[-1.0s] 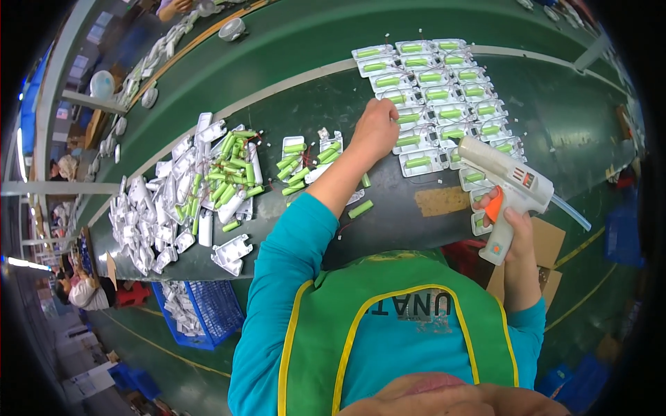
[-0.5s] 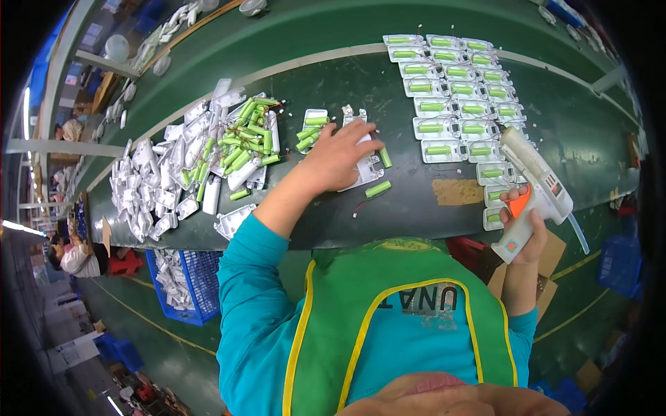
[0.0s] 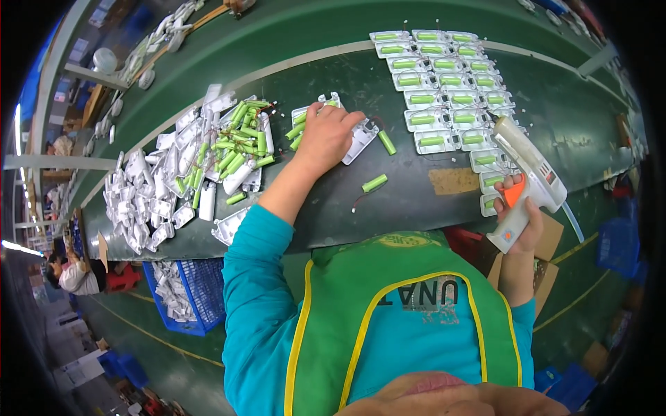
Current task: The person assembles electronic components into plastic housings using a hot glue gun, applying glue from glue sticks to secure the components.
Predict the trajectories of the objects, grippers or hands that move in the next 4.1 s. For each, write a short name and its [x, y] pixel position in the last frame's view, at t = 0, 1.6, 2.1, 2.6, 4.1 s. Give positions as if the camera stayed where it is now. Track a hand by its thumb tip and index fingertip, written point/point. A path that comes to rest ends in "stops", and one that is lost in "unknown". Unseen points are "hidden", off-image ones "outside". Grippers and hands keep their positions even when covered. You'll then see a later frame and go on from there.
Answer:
empty white plastic housing: [359, 141] [429, 200] stops
empty white plastic housing: [333, 107] [424, 172] [398, 138] [384, 160] [407, 214]
white housing with green battery: [435, 141] [435, 141] [435, 141] [435, 141] [451, 150]
left hand: [348, 132]/[361, 117] [416, 195]/[415, 185] [383, 149]/[381, 145] [362, 174]/[362, 168] [438, 163]/[438, 159]

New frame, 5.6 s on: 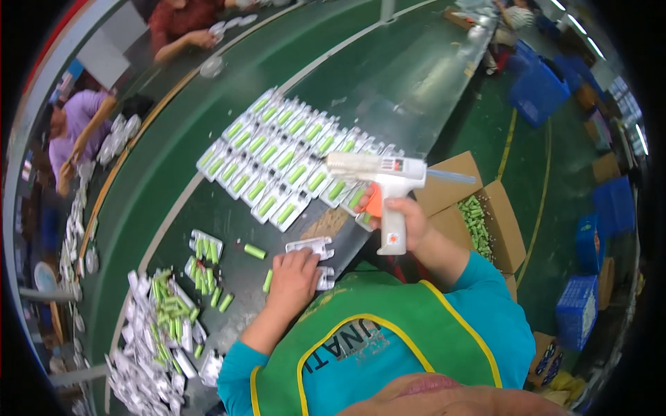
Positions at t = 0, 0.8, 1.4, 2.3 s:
white hot glue gun: [387, 179] [387, 174] [374, 202] [372, 201]
empty white plastic housing: [309, 248] [327, 213] [312, 218] [312, 218]
empty white plastic housing: [321, 278] [338, 226] [326, 235] [326, 235]
green battery with wires: [268, 281] [268, 281] [271, 277] [283, 265]
left hand: [321, 271]/[320, 254] [332, 221]/[327, 213] [273, 287]/[263, 279] [283, 274]/[285, 261]
right hand: [394, 202]/[372, 190] [397, 200]/[378, 188] [383, 223]/[373, 214] [382, 225]/[372, 211]

